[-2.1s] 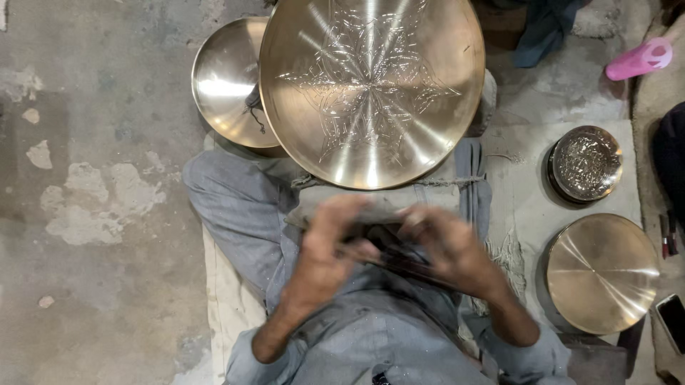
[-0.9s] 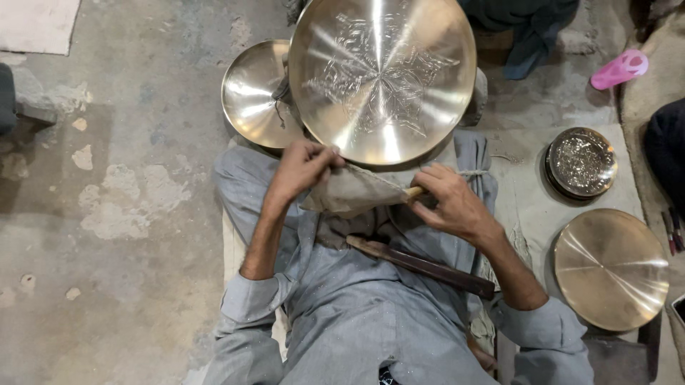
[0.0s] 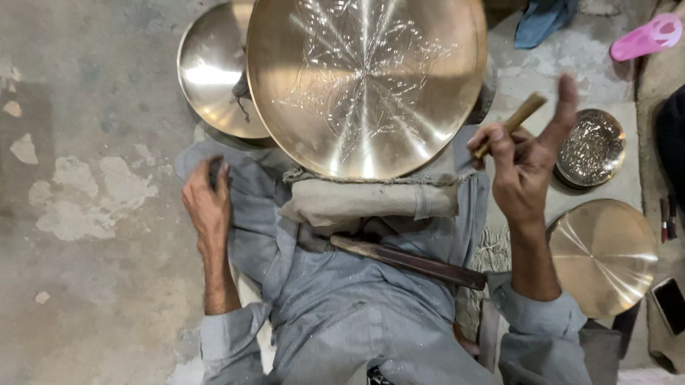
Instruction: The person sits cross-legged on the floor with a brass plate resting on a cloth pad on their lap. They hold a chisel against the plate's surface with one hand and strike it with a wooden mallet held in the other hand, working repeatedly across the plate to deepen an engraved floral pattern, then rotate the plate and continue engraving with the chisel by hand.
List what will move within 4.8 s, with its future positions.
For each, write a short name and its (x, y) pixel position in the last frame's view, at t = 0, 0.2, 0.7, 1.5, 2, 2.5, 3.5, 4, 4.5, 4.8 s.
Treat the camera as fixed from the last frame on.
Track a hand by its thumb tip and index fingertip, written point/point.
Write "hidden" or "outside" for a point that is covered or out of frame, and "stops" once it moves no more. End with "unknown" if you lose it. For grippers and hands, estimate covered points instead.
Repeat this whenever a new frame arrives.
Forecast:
wooden-handled engraving chisel: (511, 124) (486, 136) (446, 137) (426, 134) (423, 136) (421, 138) (422, 142) (423, 145) (425, 147) (426, 152)
left hand: (224, 160)/(217, 154) (240, 146)/(244, 137) (280, 128)/(276, 111) (263, 158)/(256, 154) (262, 160)/(255, 159) (262, 160)/(254, 160) (302, 65)/(248, 28) (301, 65)/(251, 28) (306, 57)/(257, 28) (306, 58)/(255, 28)
right hand: (497, 133)/(535, 92) (464, 146)/(462, 126) (412, 146)/(412, 130) (392, 138)/(393, 127) (389, 139)/(391, 131) (388, 140)/(388, 134) (388, 145)/(389, 137) (389, 146)/(389, 140) (390, 149)/(390, 143) (390, 157)/(392, 150)

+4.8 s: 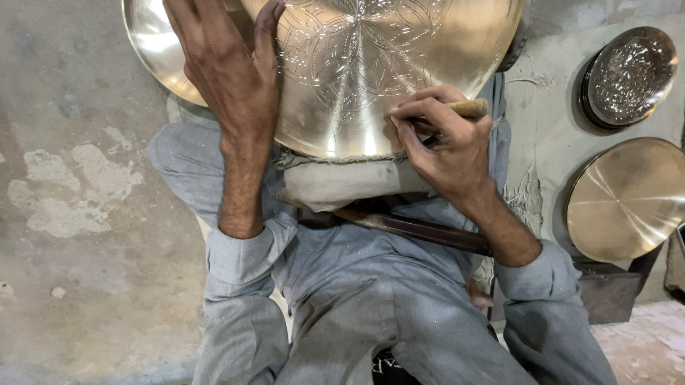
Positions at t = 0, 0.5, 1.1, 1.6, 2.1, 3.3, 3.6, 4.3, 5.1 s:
wooden-handled engraving chisel: (438, 111) (440, 113) (439, 119) (497, 114) (513, 120) (448, 89) (447, 90) (448, 89) (449, 97)
left hand: (281, 2)/outside (277, 1)/outside (276, 9)/outside outside (203, 17)/(197, 22) outside outside/(207, 0) (210, 2)/(203, 5) (209, 7)/(194, 5)
right hand: (395, 121)/(398, 113) (399, 124)/(399, 113) (398, 133)/(397, 125) (447, 116)/(450, 108) (462, 121)/(467, 119) (404, 99)/(404, 86) (402, 97)/(405, 87) (402, 97)/(404, 88) (405, 108)/(403, 100)

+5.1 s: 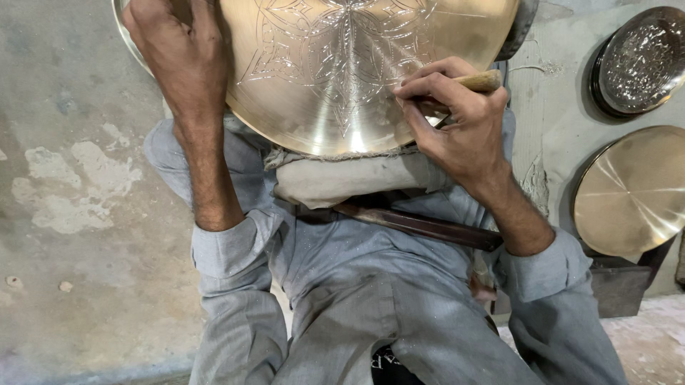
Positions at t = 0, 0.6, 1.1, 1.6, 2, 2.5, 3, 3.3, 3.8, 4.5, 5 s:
wooden-handled engraving chisel: (449, 88) (450, 97) (448, 101) (503, 89) (493, 98) (452, 76) (450, 79) (451, 78) (448, 82) (452, 91) (452, 95)
left hand: outside outside outside outside (224, 70)/(218, 84) (223, 39)/(183, 12) (216, 12)/outside (213, 17)/outside (212, 13)/outside (208, 14)/outside (208, 14)/outside
right hand: (403, 99)/(401, 92) (405, 110)/(403, 103) (404, 120)/(404, 113) (444, 94)/(448, 90) (444, 105)/(447, 100) (407, 86)/(405, 80) (403, 87)/(403, 79) (404, 87)/(404, 80) (401, 90)/(402, 84) (404, 104)/(403, 97) (407, 112)/(405, 105)

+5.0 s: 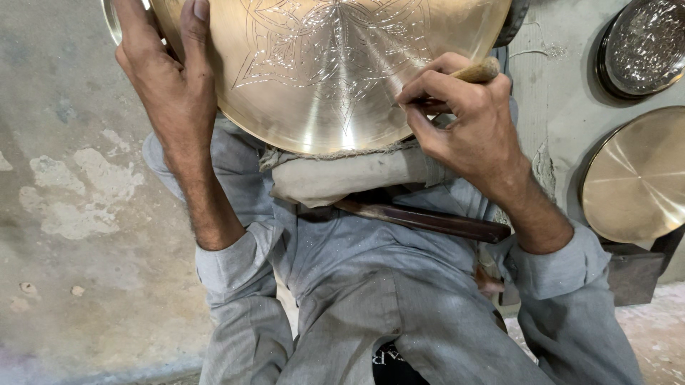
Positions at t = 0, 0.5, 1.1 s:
wooden-handled engraving chisel: (448, 86) (447, 89) (494, 72)
left hand: (196, 15)/outside (197, 19)/outside outside
right hand: (403, 105)/(401, 98) (407, 111)/(403, 101) (439, 87)/(438, 81)

